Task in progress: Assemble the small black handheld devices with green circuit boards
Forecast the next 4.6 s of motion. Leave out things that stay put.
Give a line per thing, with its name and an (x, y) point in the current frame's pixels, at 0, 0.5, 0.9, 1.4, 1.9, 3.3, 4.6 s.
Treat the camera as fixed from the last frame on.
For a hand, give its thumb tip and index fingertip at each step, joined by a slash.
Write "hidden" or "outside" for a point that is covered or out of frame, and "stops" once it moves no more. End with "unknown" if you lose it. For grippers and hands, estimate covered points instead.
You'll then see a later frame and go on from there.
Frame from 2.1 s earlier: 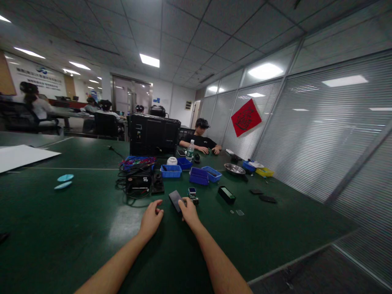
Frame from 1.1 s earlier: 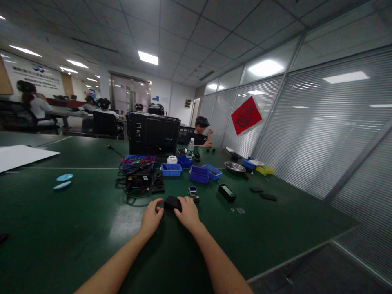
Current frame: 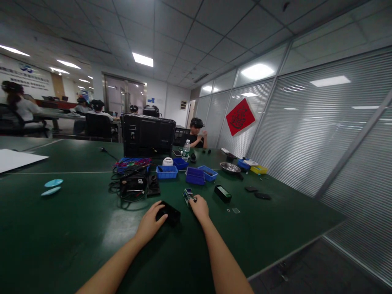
black handheld device casing: (168, 213) (169, 213) (169, 212) (170, 214) (172, 215) (171, 217) (184, 201)
green circuit board with screen: (189, 195) (193, 195) (191, 196) (196, 194) (192, 196) (173, 209) (184, 197)
left hand: (165, 215)/(165, 207) (164, 215)/(165, 208) (164, 215)/(165, 208) (164, 217)/(162, 202) (164, 223)/(165, 207) (165, 223)/(163, 208) (159, 215)/(160, 207)
right hand: (192, 199)/(193, 199) (192, 201)/(196, 194) (192, 197)/(194, 195) (196, 198)/(200, 195) (195, 202)/(198, 196) (181, 215)/(177, 205) (188, 199)/(189, 199)

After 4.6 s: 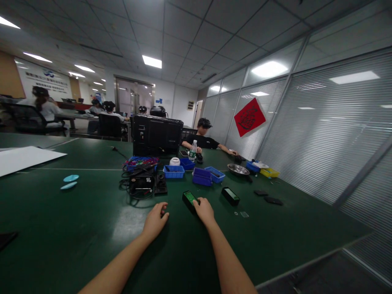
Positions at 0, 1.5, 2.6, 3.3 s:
black handheld device casing: (190, 202) (170, 203) (183, 201) (185, 204)
green circuit board with screen: (190, 198) (165, 202) hidden hidden
right hand: (194, 200)/(196, 200) (176, 201)/(174, 203) (180, 206)/(185, 196) unknown

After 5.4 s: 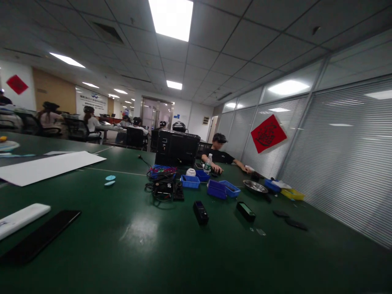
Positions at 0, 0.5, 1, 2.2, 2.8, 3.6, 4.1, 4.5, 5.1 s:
black handheld device casing: (200, 212) (200, 212) (200, 212) (139, 205) (127, 203) (128, 204) (130, 203) (136, 204) (137, 204)

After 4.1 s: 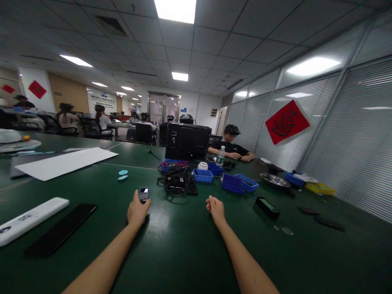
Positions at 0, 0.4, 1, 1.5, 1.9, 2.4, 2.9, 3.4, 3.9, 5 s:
black handheld device casing: (143, 197) (149, 198) (150, 198) (175, 211) (183, 212) (201, 202) (228, 203) (231, 202) (209, 201) (201, 221)
left hand: (149, 198)/(136, 191) (154, 198)/(143, 192) (155, 199)/(145, 191) (174, 210)/(172, 203) (175, 220)/(182, 207) (178, 221)/(184, 212) (184, 218)/(188, 214) (194, 220)/(198, 214) (192, 217)/(193, 206) (196, 228)/(196, 213)
right hand: (210, 196)/(207, 203) (201, 199)/(198, 207) (185, 210)/(183, 219) (189, 206)/(186, 213) (181, 220)/(188, 201) (200, 209)/(207, 194) (226, 205)/(233, 198) (229, 205)/(236, 206) (215, 197)/(212, 203) (232, 195)/(231, 201)

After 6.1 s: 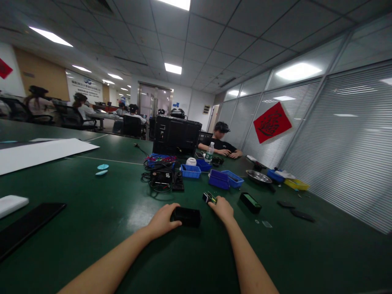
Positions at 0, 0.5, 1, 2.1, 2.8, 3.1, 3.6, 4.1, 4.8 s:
black handheld device casing: (186, 217) (185, 216) (184, 214) (184, 215) (185, 216) (184, 214) (183, 215) (183, 213) (191, 203)
green circuit board with screen: (209, 198) (211, 198) (211, 200) (186, 206) (186, 208) (185, 208) (184, 211) (183, 209) (186, 203)
left hand: (179, 224)/(180, 209) (179, 223)/(180, 208) (177, 221)/(178, 206) (177, 222)/(177, 206) (176, 221)/(176, 206) (177, 221)/(177, 205) (178, 222)/(178, 207) (176, 221)/(177, 206) (170, 214)/(173, 198)
right hand: (210, 203)/(215, 203) (210, 202)/(215, 198) (214, 205)/(216, 201) (193, 214)/(189, 205) (191, 216)/(188, 205) (191, 215)/(187, 205) (189, 217)/(186, 207) (188, 212)/(187, 208) (193, 211)/(194, 197)

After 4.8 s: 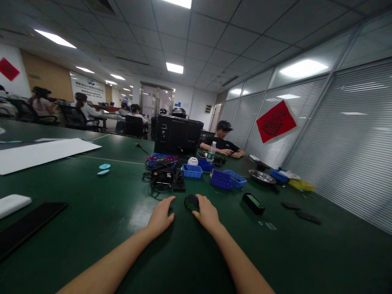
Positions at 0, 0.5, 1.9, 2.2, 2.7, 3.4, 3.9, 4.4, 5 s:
black handheld device casing: (192, 203) (193, 202) (187, 208) (183, 209) (178, 206) (150, 202) (117, 191) (113, 190) (122, 193)
left hand: (171, 215)/(174, 198) (173, 215)/(175, 199) (175, 216)/(180, 209) (175, 210)/(178, 205) (182, 217)/(178, 196) (152, 209)/(144, 192) (121, 196)/(111, 184) (119, 193)/(105, 184) (124, 198)/(121, 192)
right hand: (194, 212)/(196, 197) (197, 211)/(198, 202) (192, 202)/(188, 204) (191, 205)/(187, 205) (186, 214)/(183, 205) (186, 214)/(183, 211) stops

